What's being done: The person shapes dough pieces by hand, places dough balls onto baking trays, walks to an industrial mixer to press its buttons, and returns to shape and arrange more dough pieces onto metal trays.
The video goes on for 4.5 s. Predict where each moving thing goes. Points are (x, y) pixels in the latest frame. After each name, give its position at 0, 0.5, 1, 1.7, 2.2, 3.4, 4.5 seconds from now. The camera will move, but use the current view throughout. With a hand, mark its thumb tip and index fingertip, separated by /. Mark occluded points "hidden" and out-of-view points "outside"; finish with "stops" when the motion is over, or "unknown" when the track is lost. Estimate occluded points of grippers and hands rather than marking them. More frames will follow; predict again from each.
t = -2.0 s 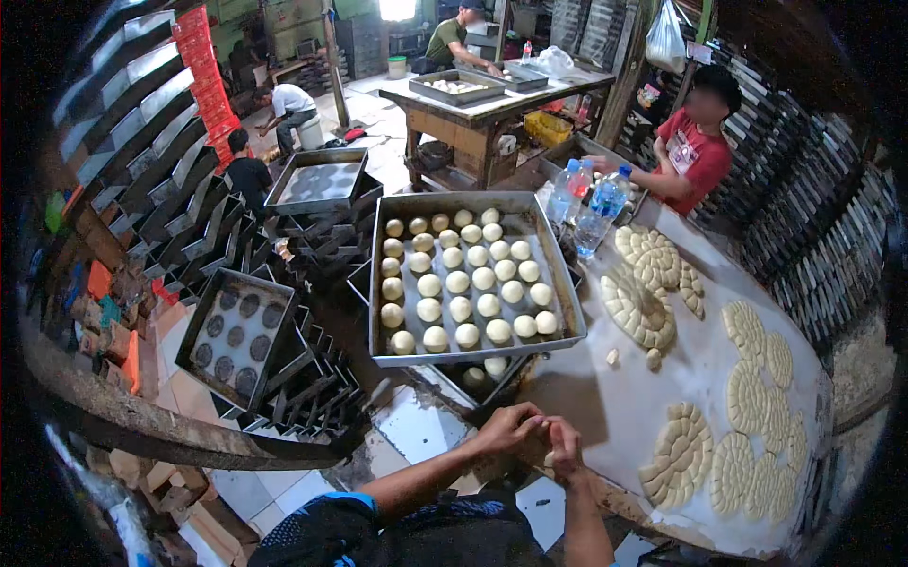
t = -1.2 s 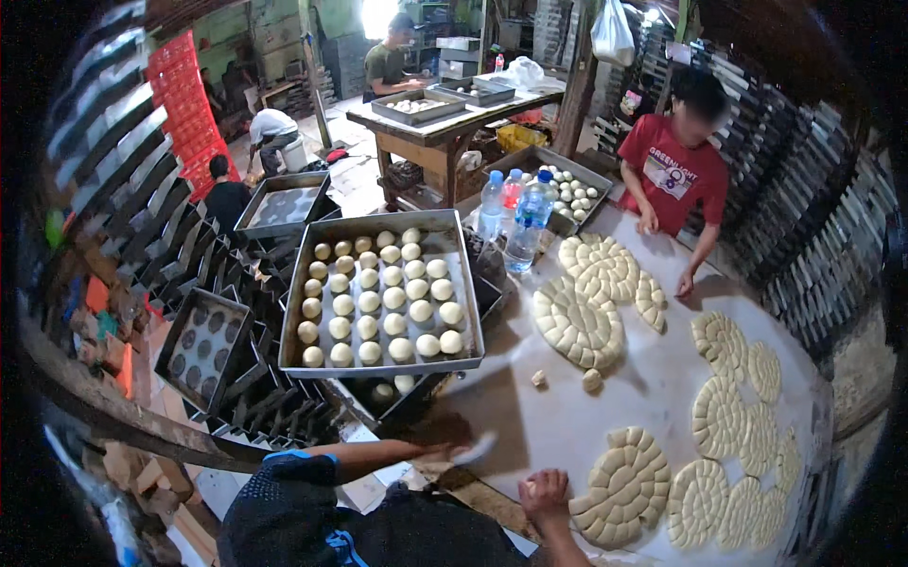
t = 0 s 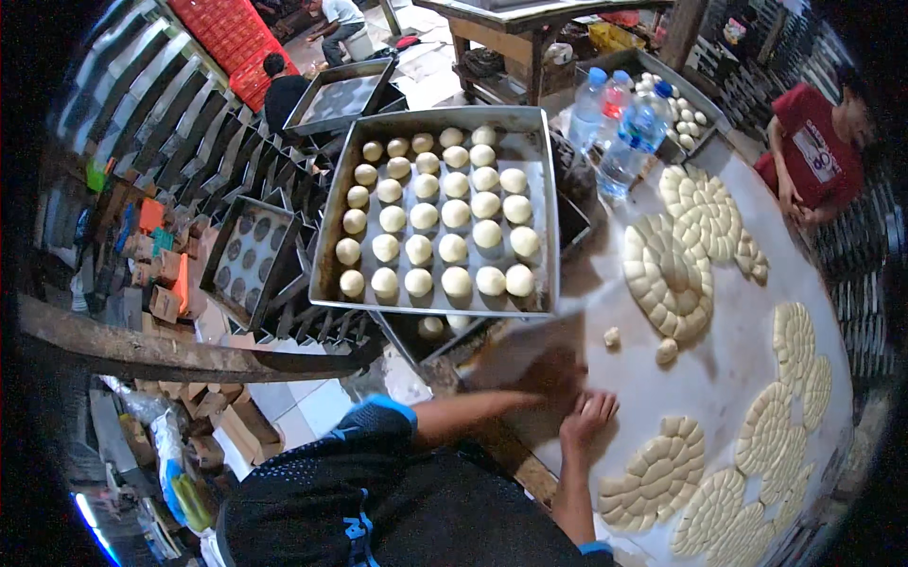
pale dough ball: (563, 377) (468, 380) (517, 140) stops
pale dough ball: (589, 411) (603, 424) (610, 295) (523, 156) stops
left hand: (565, 376)/(567, 369) (467, 400)/(503, 394) (527, 154)/(534, 142) (505, 152)/(506, 139) (485, 127)/(487, 122) (489, 312)/(496, 275) (456, 299)/(449, 291)
right hand: (590, 396)/(593, 395) (604, 413)/(610, 409) (614, 281)/(616, 277) (538, 250)/(550, 236) (613, 382)/(617, 380) (575, 411)/(583, 411) (617, 405)/(620, 404)

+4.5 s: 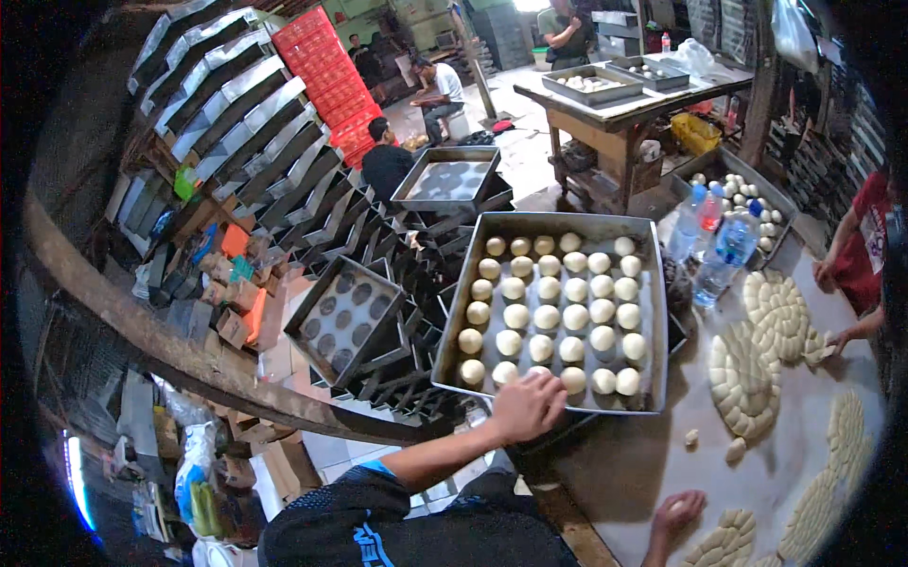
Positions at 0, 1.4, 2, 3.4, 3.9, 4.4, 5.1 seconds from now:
left hand: (565, 393)/(558, 386) (475, 375)/(462, 359) (461, 485)/(455, 473) outside outside outside unknown
right hand: (683, 493)/(685, 493) (726, 408)/(737, 401) (633, 487)/(637, 482) (344, 513)/(352, 514) outside (225, 565)/(227, 565) outside

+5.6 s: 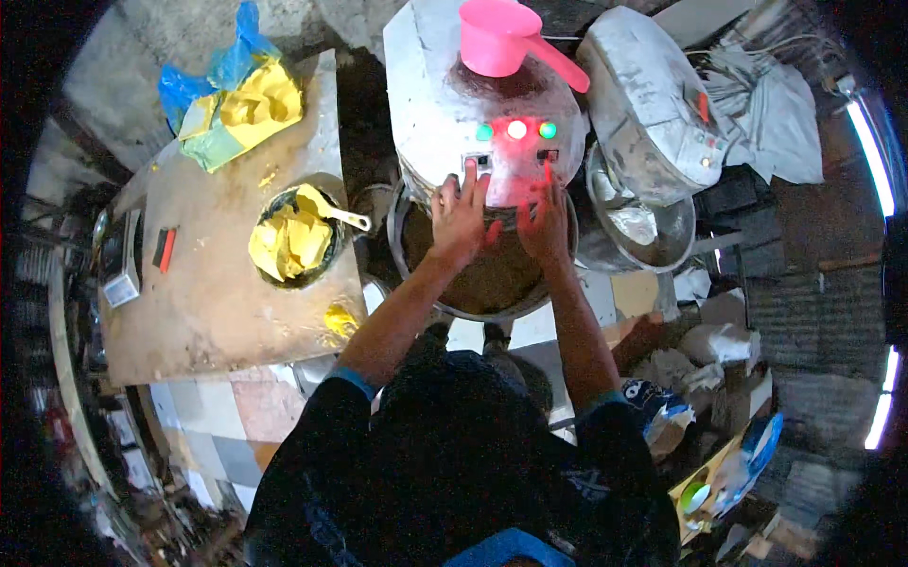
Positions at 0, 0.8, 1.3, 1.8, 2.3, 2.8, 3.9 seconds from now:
left hand: (497, 218)/(484, 172) (446, 314)/(425, 293) (331, 467)/(323, 468) (280, 440)/(281, 438) (150, 494)/(141, 467) (123, 468)/(119, 439) unknown
right hand: (524, 200)/(534, 184) (452, 239)/(455, 232) (327, 408)/(318, 402) (283, 331)/(276, 303) (153, 480)/(143, 474) (115, 457)/(109, 444) (95, 493)/(95, 491)

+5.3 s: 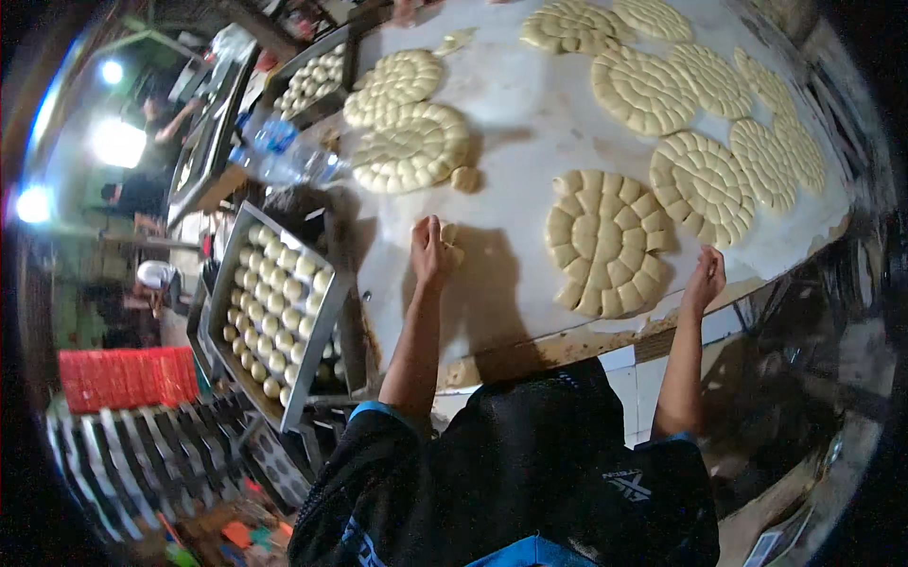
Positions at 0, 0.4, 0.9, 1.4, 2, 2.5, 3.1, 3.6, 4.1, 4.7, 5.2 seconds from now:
metal baking tray with nine dark circles: (277, 461) (277, 461) (277, 461) (277, 461) (277, 461) (277, 461) (277, 461) (289, 450) (269, 454) (230, 365) (260, 301)
pale dough ball: (445, 234) (399, 340) (417, 310) (412, 290) (435, 274) (431, 269) hidden hidden hidden (425, 293) (425, 293)
pale dough ball: (453, 255) (467, 319) (536, 306) (521, 282) (492, 313) (489, 269) (562, 233) (542, 242) (513, 263) (452, 289) (496, 260)
left hand: (440, 215)/(432, 214) (438, 306)/(424, 308) (455, 296)/(445, 292) (425, 279)/(421, 264) (442, 263)/(437, 252) (461, 253)/(449, 236) (253, 425)/(245, 428) (323, 478)/(331, 475) (286, 478)/(291, 468) (278, 448)/(282, 450) (299, 349)/(299, 354)
right hand: (701, 248)/(698, 245) (473, 301)/(475, 295) (525, 301)/(524, 292) (497, 294)/(498, 279) (475, 305)/(473, 292) (474, 271)/(471, 257) (542, 230)/(552, 213) (534, 232)/(538, 215) (500, 270)/(499, 239) (437, 291)/(435, 273) (469, 264)/(475, 247)

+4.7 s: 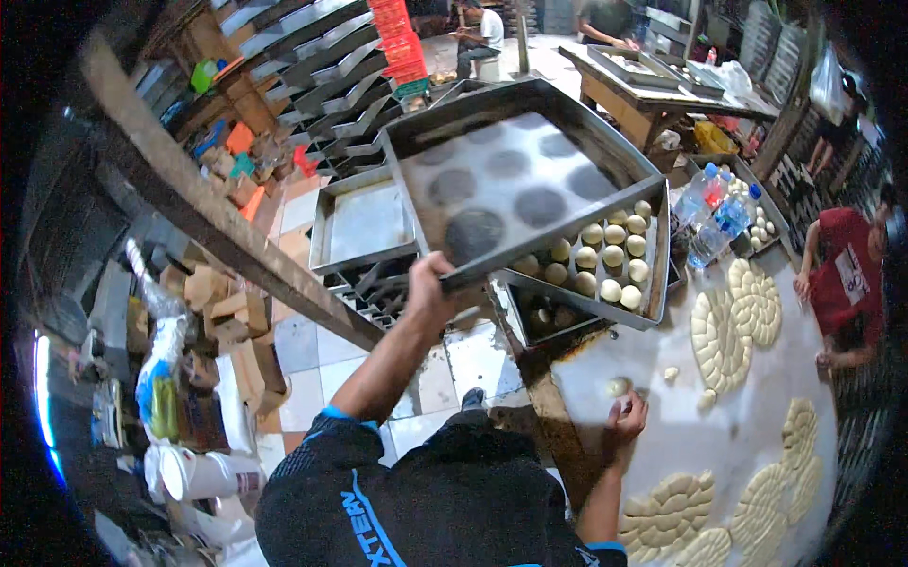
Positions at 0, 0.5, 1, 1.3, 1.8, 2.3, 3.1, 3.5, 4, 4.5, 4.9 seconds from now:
metal baking tray with nine dark circles: (518, 181) (576, 205) (577, 209) stops
pale dough ball: (617, 387) (617, 387) (619, 392) (620, 395) (621, 400) (572, 410) (615, 403) (630, 379) (583, 370) (553, 268) (553, 268)
pale dough ball: (623, 408) (644, 435) hidden hidden hidden (599, 479) (599, 450) (632, 440) (623, 440) (557, 287) (557, 287)
left hand: (442, 259)/(441, 265) (557, 272)/(538, 263) (555, 319)/(524, 265) (514, 348)/(534, 326) (598, 420)/(617, 397) (593, 421)/(605, 406) (628, 405)/(631, 399) (639, 391)/(650, 380) (575, 368)/(609, 366) (527, 208)/(536, 168) (476, 174)/(477, 179)
right hand: (621, 397)/(632, 389) (640, 414)/(648, 412) (655, 409)/(658, 409) (647, 410)/(645, 409) (624, 406)/(644, 403) (601, 468)/(614, 462) (595, 438)/(604, 436) (633, 425)/(637, 425) (630, 427)/(624, 431) (568, 290)/(601, 258) (583, 309)/(628, 275)

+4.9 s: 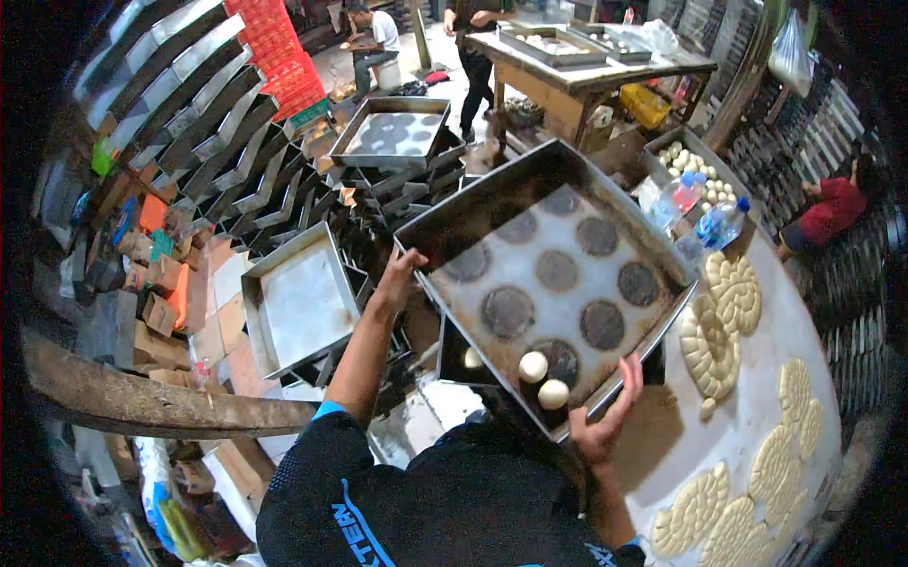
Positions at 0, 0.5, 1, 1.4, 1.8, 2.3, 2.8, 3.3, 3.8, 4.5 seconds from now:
cut piece of dough: hidden hidden hidden hidden hidden hidden hidden (643, 519) (641, 515) (613, 486)
left hand: (418, 245)/(419, 247) (419, 249)/(419, 241) (422, 247)/(424, 241) (415, 252)/(422, 260) (406, 289)/(411, 287) (429, 280)/(429, 274) (449, 292)/(419, 271) (657, 492)/(654, 481) (646, 526)/(643, 505) (614, 487)/(615, 470)
right hand: (586, 400)/(631, 356) (570, 433)/(585, 415) (577, 439)/(589, 423) (583, 445)/(593, 430) (589, 449)/(597, 436) (599, 425)/(604, 412) (650, 466)/(662, 450) outside (662, 559)/(667, 558) (616, 491)/(626, 476)

